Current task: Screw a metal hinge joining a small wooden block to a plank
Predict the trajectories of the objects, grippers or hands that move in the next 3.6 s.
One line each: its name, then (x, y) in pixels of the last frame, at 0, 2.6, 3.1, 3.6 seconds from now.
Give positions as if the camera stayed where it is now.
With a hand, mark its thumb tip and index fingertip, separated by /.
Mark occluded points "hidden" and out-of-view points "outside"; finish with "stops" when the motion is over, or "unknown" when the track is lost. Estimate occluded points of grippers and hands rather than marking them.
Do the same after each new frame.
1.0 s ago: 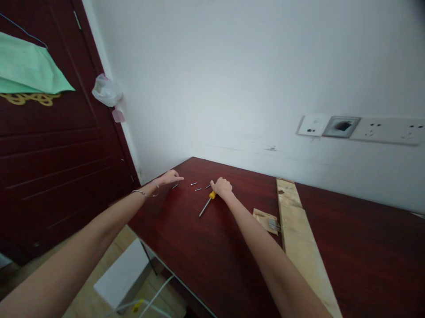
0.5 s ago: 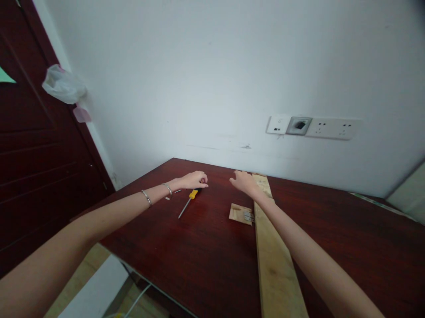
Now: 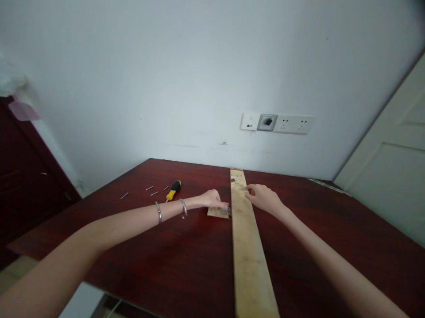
small wooden block: (218, 210) (209, 200) (172, 190) (141, 209)
small metal hinge: (226, 210) (158, 178) stops
left hand: (228, 208)/(218, 211) (159, 183)/(153, 180) (161, 182)/(154, 182) (158, 178)/(153, 180)
right hand: (247, 193)/(246, 189) (204, 194)/(213, 195) (173, 185)/(175, 186) (140, 203)/(148, 203)

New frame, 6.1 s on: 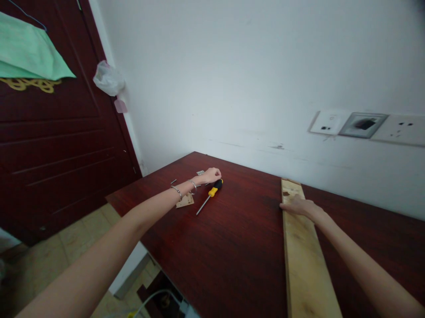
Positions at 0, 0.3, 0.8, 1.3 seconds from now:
long wooden plank: (302, 247) (303, 250) (292, 241) (270, 230)
left hand: (219, 177)/(220, 178) (223, 176)/(225, 177) (239, 175)/(237, 178) (248, 166)/(248, 169)
right hand: (278, 202)/(293, 196) (279, 203)/(297, 195) (265, 194)/(285, 184) (240, 188)/(256, 170)

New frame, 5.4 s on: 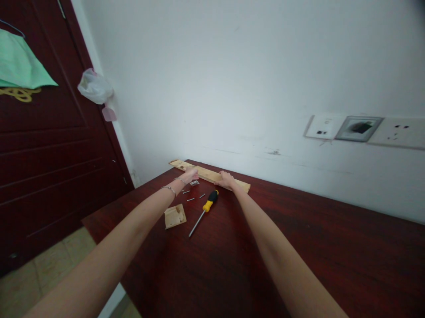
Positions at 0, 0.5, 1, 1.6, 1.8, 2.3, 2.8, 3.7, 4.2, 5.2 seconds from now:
right hand: (215, 184)/(219, 175) (223, 177)/(229, 169) (270, 188)/(277, 179) (317, 229)/(321, 220) (317, 232)/(320, 225) (318, 232)/(319, 226) (318, 232)/(319, 226) (319, 233)/(319, 227) (302, 208)/(304, 200) (239, 192)/(242, 181)

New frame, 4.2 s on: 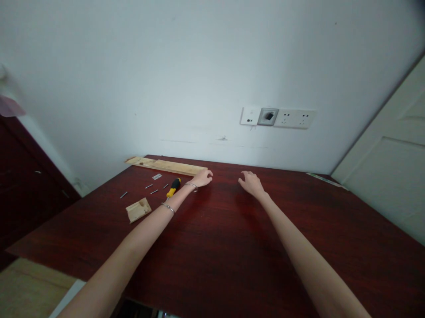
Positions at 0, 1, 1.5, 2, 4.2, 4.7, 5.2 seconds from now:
long wooden plank: (167, 166) (168, 165) (169, 166) (168, 164) (245, 216) (243, 214) (238, 204)
right hand: (240, 178)/(242, 173) (198, 177)/(200, 168) (198, 178)/(200, 172) (201, 177)/(203, 166) unknown

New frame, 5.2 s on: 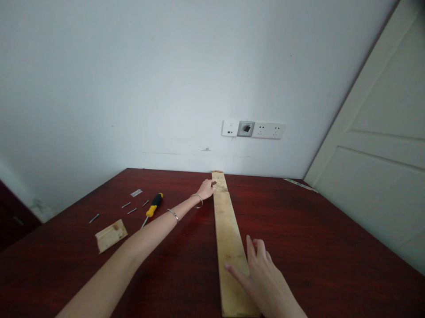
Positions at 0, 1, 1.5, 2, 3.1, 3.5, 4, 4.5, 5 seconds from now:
small wooden block: (111, 236) (111, 236) (111, 236) (108, 238) (112, 236) (124, 219) (192, 191) (214, 199) (213, 195)
left hand: (213, 188)/(215, 187) (216, 190)/(216, 191) (157, 184)/(161, 180) (102, 246)/(107, 227) (100, 257)/(105, 237) (112, 235)/(117, 218) (182, 202)/(187, 188) (205, 207)/(210, 193) (205, 205)/(211, 190)
right hand: (231, 261)/(241, 240) (216, 257)/(229, 235) (173, 215)/(170, 198) (121, 244)/(112, 217) (126, 244)/(113, 222) (135, 227)/(126, 205) (200, 202)/(196, 177) (221, 210)/(217, 185) (220, 207)/(216, 183)

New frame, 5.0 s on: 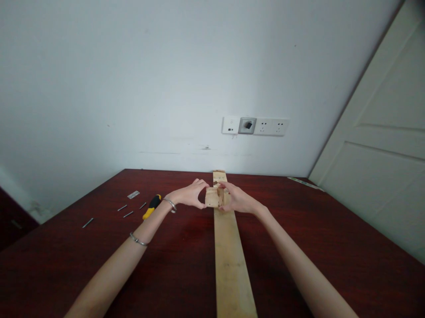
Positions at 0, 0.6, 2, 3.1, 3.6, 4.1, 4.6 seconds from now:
small wooden block: (214, 197) (209, 202) (209, 185) (204, 204) (202, 210) stops
left hand: (205, 207)/(211, 191) (205, 192)/(205, 194) (203, 180)/(202, 180) (202, 214)/(203, 202) (201, 220)/(202, 208) (201, 222)/(205, 207) (201, 222)/(206, 205)
right hand: (221, 209)/(217, 183) (219, 214)/(211, 187) (217, 196)/(221, 174) (222, 221)/(218, 195) (222, 221)/(218, 197) (223, 221)/(220, 194) (223, 221)/(220, 193)

